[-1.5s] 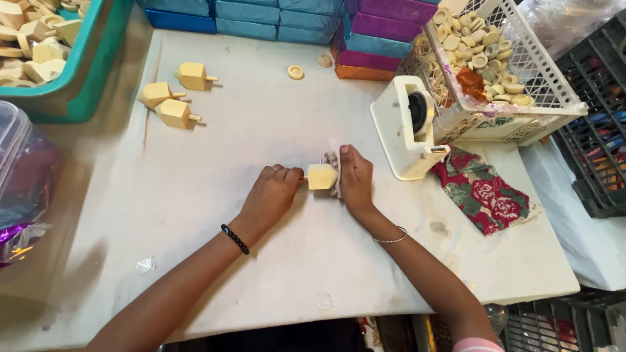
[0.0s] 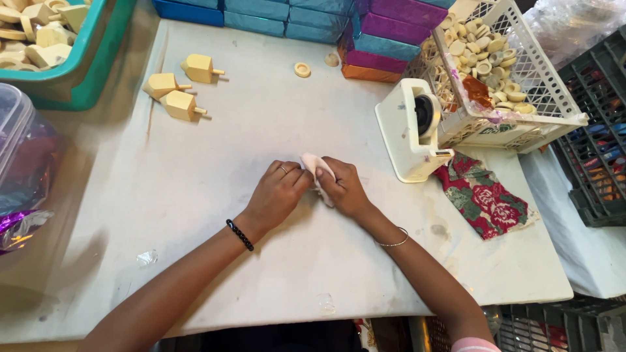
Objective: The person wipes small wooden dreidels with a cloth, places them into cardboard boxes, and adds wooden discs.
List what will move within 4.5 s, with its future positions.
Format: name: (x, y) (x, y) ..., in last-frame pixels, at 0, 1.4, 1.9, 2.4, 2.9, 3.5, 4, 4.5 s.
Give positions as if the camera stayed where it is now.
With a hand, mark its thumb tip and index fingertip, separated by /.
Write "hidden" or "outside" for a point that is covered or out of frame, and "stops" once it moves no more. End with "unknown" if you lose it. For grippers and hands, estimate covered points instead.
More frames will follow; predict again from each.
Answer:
pale wooden dreidel: hidden hidden (343, 92) (356, 98) stops
pale wooden dreidel: (180, 105) (193, 112) (287, 159) (300, 164) (302, 164) (303, 163) (301, 161) (299, 159)
pale pink wiping cloth: (318, 172) (350, 115) (350, 118) (322, 161) (285, 162) (314, 151) (287, 160) (313, 143)
left hand: (302, 186)/(310, 177) (211, 122)/(187, 95) (283, 176)/(298, 163) (301, 179)/(296, 150) (284, 173)/(286, 170) (287, 171)/(288, 166) (279, 172)/(285, 165) (276, 168)/(281, 166)
right hand: (319, 169)/(316, 177) (350, 92)/(353, 89) (358, 89)/(359, 69) (319, 154)/(325, 114) (295, 180)/(289, 154) (324, 151)/(314, 134) (291, 180)/(287, 151) (319, 164)/(320, 140)

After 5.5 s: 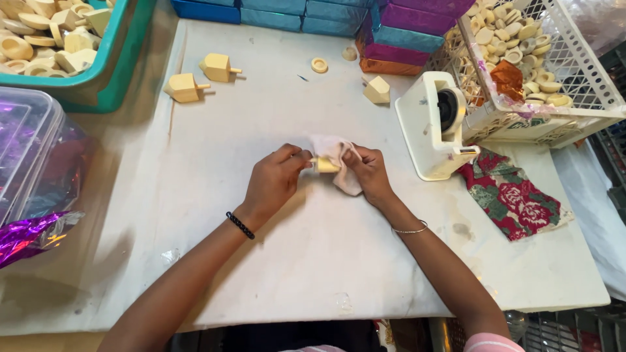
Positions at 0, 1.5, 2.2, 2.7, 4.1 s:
pale wooden dreidel: (328, 164) hidden (322, 162) (316, 163) (302, 166)
pale pink wiping cloth: (340, 161) (331, 169) (334, 166) (330, 168) (319, 174)
left hand: (300, 167)/(309, 160) (311, 174)/(318, 168) (331, 177)/(317, 147) (328, 174)/(310, 150) (309, 176)/(302, 145)
right hand: (347, 155)/(344, 168) (326, 171)/(322, 160) (344, 155)/(325, 144) (329, 156)/(324, 150) (314, 177)/(312, 175)

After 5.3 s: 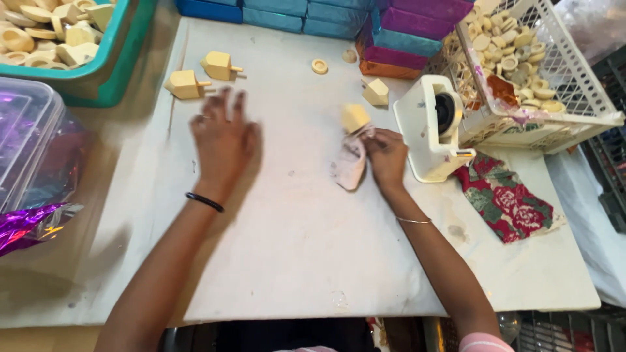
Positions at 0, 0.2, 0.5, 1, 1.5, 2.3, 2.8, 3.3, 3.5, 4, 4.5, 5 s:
pale wooden dreidel: (355, 117) (370, 112) (372, 109) (362, 114) stops
pale wooden dreidel: (184, 84) (184, 84) (193, 81) (259, 123) (320, 161) (315, 161) (312, 161) (309, 160) (317, 161) (319, 165) (321, 168) (322, 171)
pale pink wiping cloth: (350, 160) (360, 152) (358, 147) (351, 160) (340, 155) (310, 160) (327, 149) (323, 162) (335, 143) (312, 170) (317, 179) (337, 167)
left hand: (252, 127)/(239, 93) (211, 114)/(186, 79) (217, 116)/(177, 70) (200, 98)/(201, 95) (295, 159)/(295, 150) (286, 168)/(293, 163) (293, 164)/(299, 157) (295, 168)/(299, 165) (300, 167)/(304, 160) (297, 172)/(300, 169) (298, 174)/(306, 170) (303, 178)/(306, 173)
right hand: (365, 139)/(365, 132) (378, 133)/(383, 129) (377, 133)/(381, 133) (355, 151)/(357, 133) (341, 157)/(338, 151) (321, 170)/(307, 157) (338, 156)/(333, 142) (338, 168)/(331, 159) (339, 155)/(337, 143) (324, 175)/(313, 167) (320, 169)/(316, 161) (344, 153)/(335, 144)

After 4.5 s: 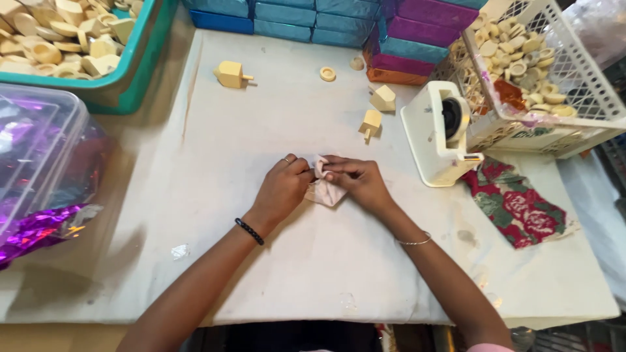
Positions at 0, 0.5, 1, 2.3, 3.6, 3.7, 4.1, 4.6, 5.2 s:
pale wooden dreidel: (329, 175) (330, 178) hidden (325, 170) (335, 187) (337, 185) (347, 178) (397, 117) (388, 133)
pale pink wiping cloth: (326, 186) (345, 174) (345, 181) (366, 168) (352, 193) (353, 191) (358, 185) (387, 150) (367, 142)
left hand: (307, 181)/(315, 177) (312, 184)/(315, 180) (326, 199)/(330, 193) (329, 183)/(323, 169) (328, 187)/(339, 173) (322, 192)/(343, 175) (325, 201)/(359, 193) (339, 214)/(358, 197) (333, 202)/(341, 183)
right hand: (329, 177)/(324, 169) (353, 161)/(344, 152) (353, 158)/(338, 173) (387, 153)/(369, 156) (356, 165)/(354, 191) (357, 164)/(354, 191) (357, 153)/(349, 177) (399, 131)/(390, 133) (366, 144)/(363, 136)

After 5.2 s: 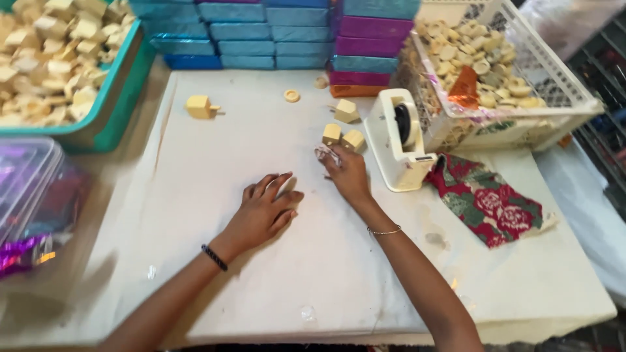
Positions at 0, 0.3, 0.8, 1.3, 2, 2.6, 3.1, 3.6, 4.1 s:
pale wooden dreidel: (199, 107) (199, 107) (188, 110) (278, 177) (286, 198) (282, 202) (287, 202) (287, 192) (284, 204)
pale pink wiping cloth: (325, 154) (319, 158) (315, 158) (316, 158) (286, 174) (268, 188) (268, 190) (291, 174) (274, 191)
left hand: (294, 216)/(299, 197) (247, 160)/(248, 153) (216, 111)/(214, 106) (261, 171)/(265, 168) (275, 199)/(276, 194) (273, 199)/(275, 196) (269, 201)/(274, 197) (265, 198)/(271, 194) (273, 202)/(275, 200)
right hand: (323, 156)/(321, 149) (318, 159)/(318, 152) (316, 160)/(317, 153) (317, 151)/(317, 153) (300, 181)/(292, 164) (280, 213)/(267, 187) (281, 214)/(269, 188) (305, 182)/(299, 167) (284, 201)/(273, 184)

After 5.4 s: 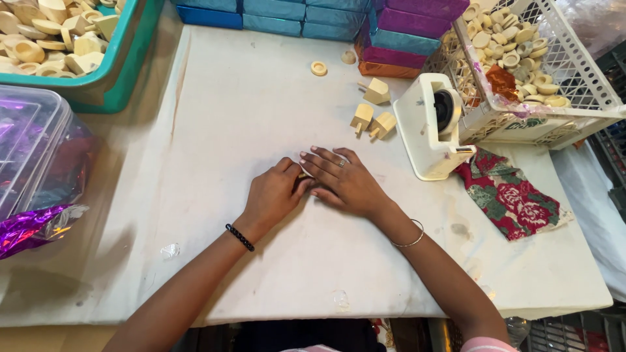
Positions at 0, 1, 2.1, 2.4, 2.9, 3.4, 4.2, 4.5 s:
pale wooden dreidel: hidden hidden hidden (322, 181) (324, 170) (318, 175) (303, 159) (314, 176)
pale pink wiping cloth: (304, 170) (303, 163) (306, 168) (311, 167) (319, 146) (303, 163) (325, 180) (352, 135)
left hand: (308, 181)/(302, 178) (314, 179)/(306, 180) (314, 180)/(305, 184) (314, 181)/(308, 182) (310, 175)/(303, 185) (309, 175)/(299, 185) (308, 167)/(297, 146) (317, 179)/(316, 162)
right hand: (313, 192)/(304, 163) (319, 177)/(307, 158) (318, 176)/(306, 162) (328, 176)/(313, 165) (344, 158)/(333, 139) (316, 189)/(307, 154) (323, 171)/(318, 162) (369, 146)/(370, 117)

